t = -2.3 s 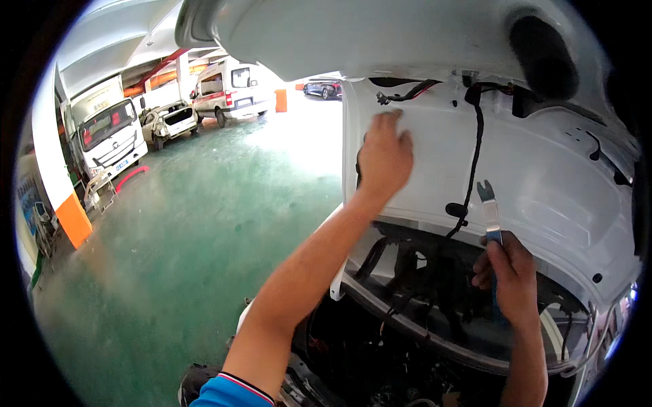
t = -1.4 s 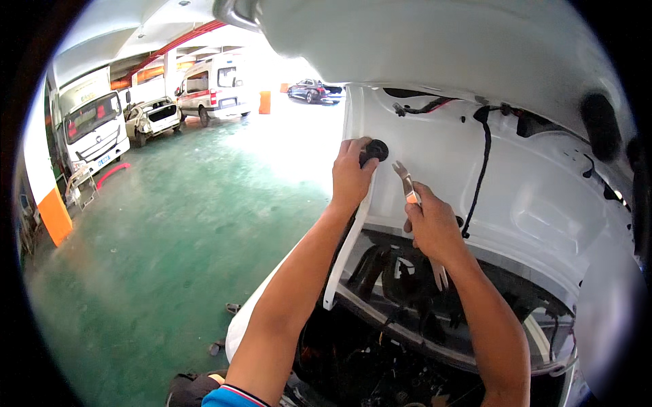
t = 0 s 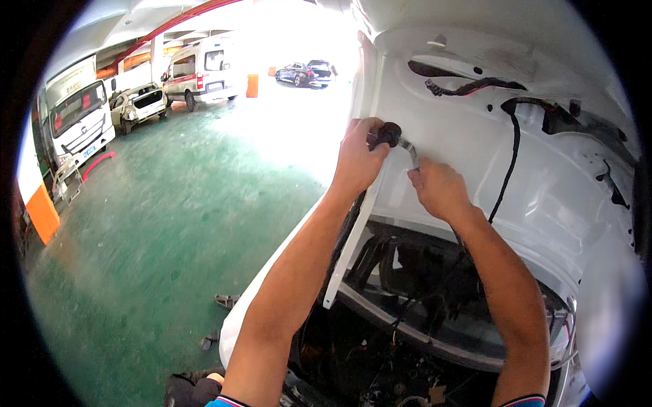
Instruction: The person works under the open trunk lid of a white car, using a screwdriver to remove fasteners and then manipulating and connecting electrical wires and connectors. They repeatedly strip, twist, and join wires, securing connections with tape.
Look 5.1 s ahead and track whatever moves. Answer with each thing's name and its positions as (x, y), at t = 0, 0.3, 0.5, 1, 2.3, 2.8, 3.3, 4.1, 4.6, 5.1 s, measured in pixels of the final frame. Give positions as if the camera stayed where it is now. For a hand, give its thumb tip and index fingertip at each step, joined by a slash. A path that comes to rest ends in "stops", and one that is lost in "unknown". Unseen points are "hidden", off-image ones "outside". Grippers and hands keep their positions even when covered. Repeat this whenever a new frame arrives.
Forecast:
metal trim pry tool: (426, 183) (430, 200) (434, 197) (435, 198) (417, 173) (433, 188) (421, 162) (432, 196) (416, 161) (456, 194)
left hand: (385, 146)/(379, 122) (385, 148)/(390, 122) (388, 143)/(388, 124) (388, 140)/(385, 122) (397, 133)/(379, 135) (393, 137)/(385, 137) (393, 139)/(384, 138) (391, 139)/(384, 137) (391, 138)/(385, 127) (396, 151)/(384, 133)
right hand: (413, 172)/(422, 176) (405, 168)/(411, 184) (405, 169)/(415, 184) (409, 173)/(418, 182) (408, 177)/(414, 178) (408, 163)/(417, 175) (416, 169)/(422, 167) (404, 163)/(413, 176) (413, 164)/(421, 161) (441, 193)/(443, 196)

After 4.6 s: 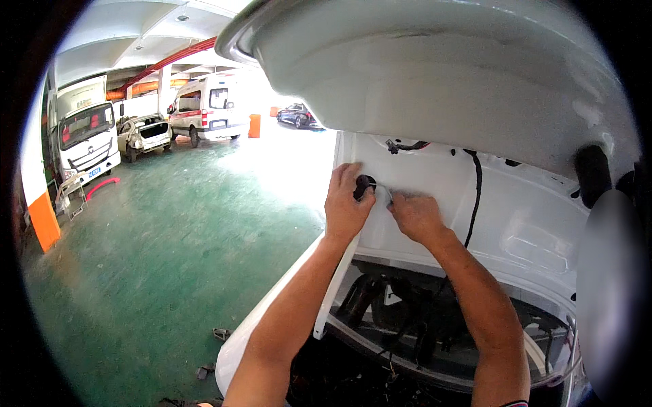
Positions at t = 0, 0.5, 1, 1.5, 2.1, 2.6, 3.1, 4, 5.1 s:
metal trim pry tool: (395, 206) (428, 233) (550, 311) (585, 308) (499, 220) (499, 229) (474, 237) (485, 327) (477, 350)
wire bundle with red and yellow connectors: hidden hidden hidden hidden hidden hidden hidden (493, 138) (492, 154)
left hand: (370, 187)/(365, 177) (376, 198)/(364, 182) (363, 197)/(357, 182) (370, 187)/(361, 181) (366, 189)/(361, 185) (365, 183)/(358, 188) (365, 175)/(359, 167) (480, 132)/(488, 135) (491, 148)/(486, 157)
right hand: (392, 208)/(400, 205) (413, 233)/(417, 236) (561, 311)/(540, 291) (575, 295)/(579, 278) (483, 216)/(483, 217) (485, 212)/(486, 225) (468, 233)/(466, 236) (475, 322)/(472, 316) (467, 344)/(464, 338)

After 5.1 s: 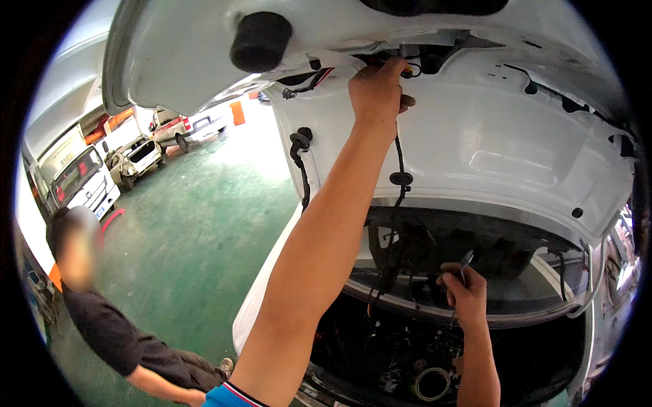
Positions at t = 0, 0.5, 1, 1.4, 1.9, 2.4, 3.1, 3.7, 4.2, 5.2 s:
metal trim pry tool: (461, 280) (461, 291) (461, 295) (468, 286) (473, 117) (468, 217) (470, 253) (462, 250) (458, 263) (466, 176)
wire bundle with red and yellow connectors: (401, 67) (399, 63) (388, 58) (399, 59) (397, 60) (402, 54) (396, 95) (399, 92) (396, 94) (390, 100)
strip of black tape: hidden hidden hidden hidden hidden hidden (427, 117) (422, 119) (420, 121) (413, 120)
left hand: (400, 62)/(401, 73) (383, 58)/(385, 56) (370, 62)/(380, 58) (386, 64)/(382, 58) (389, 62)/(388, 52) (382, 49)/(387, 47) (416, 110)/(412, 105) (414, 108)/(384, 73) (401, 98)/(391, 83) (387, 104)/(385, 98)
right hand: (448, 274)/(444, 268) (445, 288)/(442, 282) (446, 294)/(443, 288) (453, 283)/(450, 279) (455, 117)/(452, 100) (454, 218)/(452, 200) (454, 247)/(451, 234) (447, 252)/(445, 241) (445, 263)/(442, 253) (443, 170)/(444, 161)

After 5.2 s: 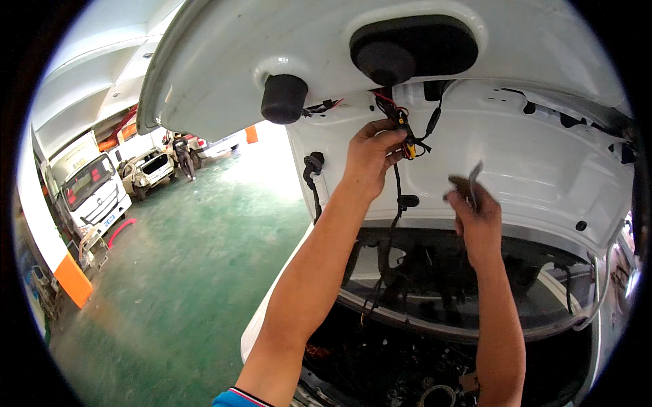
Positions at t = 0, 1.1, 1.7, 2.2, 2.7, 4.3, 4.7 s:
metal trim pry tool: (472, 198) (427, 183) (448, 162) (443, 167) (443, 200) hidden hidden
wire bundle with red and yellow connectors: (401, 127) (419, 130) (416, 134) (416, 131) (410, 131) (411, 129) (408, 133)
strip of black tape: (423, 147) (419, 145) (423, 153) (415, 151) (408, 149) (412, 148) hidden
left hand: (399, 132)/(397, 125) (399, 116)/(402, 119) (392, 129)/(393, 131) (398, 134)/(407, 114) (387, 139)/(393, 119) (396, 139)/(398, 123) (393, 147)/(396, 125)
right hand: (450, 194)/(452, 185) (422, 184)/(426, 157) (435, 131)/(437, 122) (431, 136)/(431, 130) (432, 158)/(422, 165) (412, 152)/(411, 157) (423, 123)/(421, 119)

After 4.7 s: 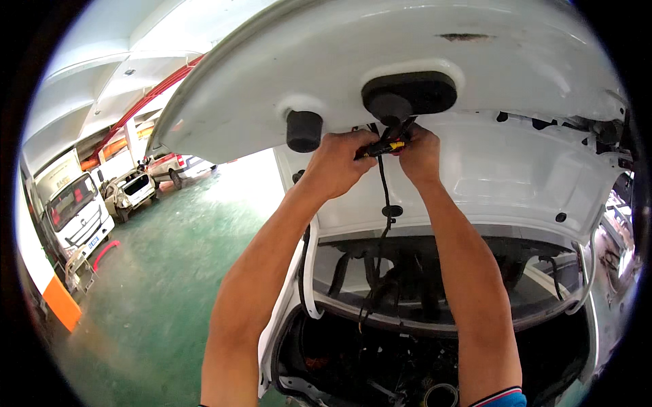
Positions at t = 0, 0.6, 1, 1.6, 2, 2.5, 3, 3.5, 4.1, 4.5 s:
wire bundle with red and yellow connectors: (385, 148) (393, 142) (382, 144) (379, 155) (387, 145) (380, 160) (378, 154) (388, 160) (381, 157) (387, 163)
strip of black tape: hidden hidden hidden hidden hidden (382, 126) hidden hidden hidden (366, 155)
left hand: (372, 162)/(374, 141) (382, 134)/(375, 128) (372, 137)/(370, 134) (382, 162)/(371, 137) (381, 162)/(373, 143) (380, 171)/(367, 163) (388, 177)/(383, 163) (385, 153)/(382, 156) (382, 170)/(379, 165) (383, 173)/(369, 162)
right hand: (399, 137)/(397, 133) (395, 114)/(397, 115) (433, 138)/(444, 142) (394, 144)/(391, 141) (405, 147)/(403, 141) (397, 129)/(400, 123) (382, 151)/(382, 146) (391, 134)/(392, 143) (384, 132)/(389, 147) (393, 160)/(388, 157)

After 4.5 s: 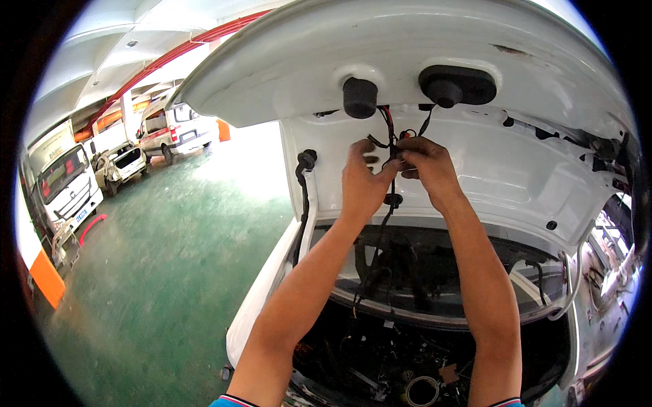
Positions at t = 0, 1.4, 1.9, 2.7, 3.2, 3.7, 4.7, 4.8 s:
strip of black tape: (377, 141) (404, 174) (399, 171) (391, 165) (413, 183) (413, 178) (388, 162) (392, 189)
left hand: (392, 160)/(379, 148) (378, 152)/(384, 156) (378, 147)/(394, 160) (383, 165)/(379, 168) (427, 223)/(423, 180) (392, 157)/(394, 162) (384, 171)/(382, 174) (428, 201)/(422, 193)
right hand: (404, 148)/(397, 146) (418, 183)/(415, 183) (439, 175)/(430, 177) (397, 170)/(408, 162) (407, 164)/(406, 153) (406, 175)/(402, 167) (394, 168)/(400, 164) (393, 166)/(401, 159)

